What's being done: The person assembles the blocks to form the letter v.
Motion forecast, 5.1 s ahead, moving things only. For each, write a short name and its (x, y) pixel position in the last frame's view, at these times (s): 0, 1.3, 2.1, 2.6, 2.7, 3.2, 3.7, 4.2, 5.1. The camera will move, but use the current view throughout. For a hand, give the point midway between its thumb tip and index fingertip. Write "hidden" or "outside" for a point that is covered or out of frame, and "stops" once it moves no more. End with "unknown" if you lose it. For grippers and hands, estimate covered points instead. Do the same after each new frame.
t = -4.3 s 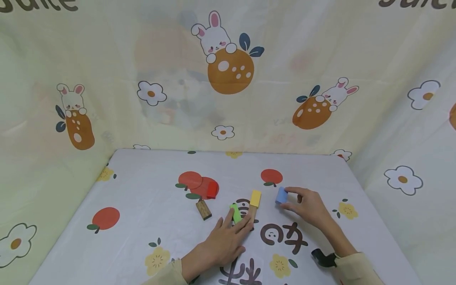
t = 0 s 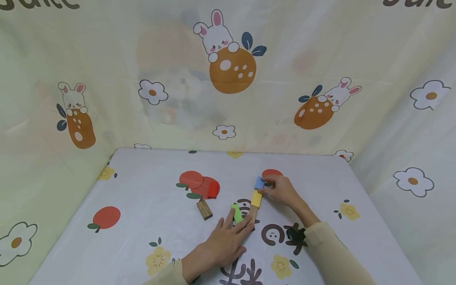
right hand: (266, 183) (267, 184) (263, 197) (261, 202) stops

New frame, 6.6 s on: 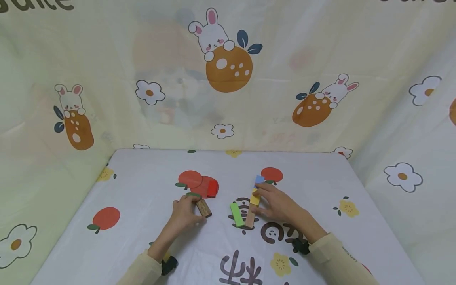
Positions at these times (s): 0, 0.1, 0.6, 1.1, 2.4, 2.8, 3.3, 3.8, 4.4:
dark brown wooden block: (204, 208) (204, 208) (204, 208) (207, 208) (222, 199) (225, 196) (227, 195) (230, 194) (231, 194)
left hand: (211, 207) (211, 208) (211, 208) (214, 207) (229, 197) (231, 194) (233, 193) (237, 193) (238, 193)

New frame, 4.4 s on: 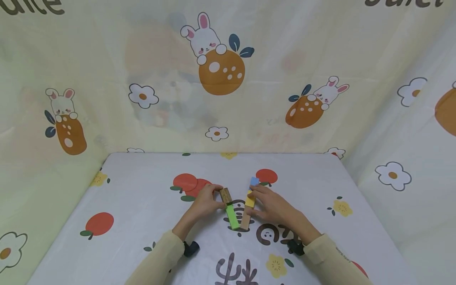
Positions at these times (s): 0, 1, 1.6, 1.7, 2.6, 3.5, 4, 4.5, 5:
left hand: (233, 195) (232, 196) (232, 196) (232, 196) (232, 196) (222, 184) (212, 186) stops

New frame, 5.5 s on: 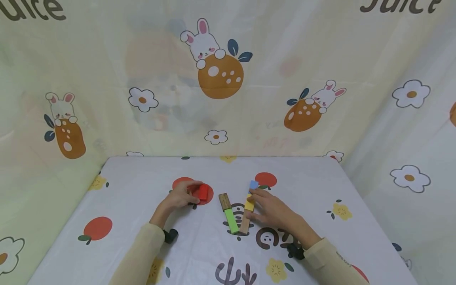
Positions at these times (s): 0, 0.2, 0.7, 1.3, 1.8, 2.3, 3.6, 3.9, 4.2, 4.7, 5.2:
red block: (203, 192) (202, 189) (206, 185) (217, 185) (221, 186) stops
left hand: (210, 190) (209, 187) (212, 184) (224, 184) (227, 184) stops

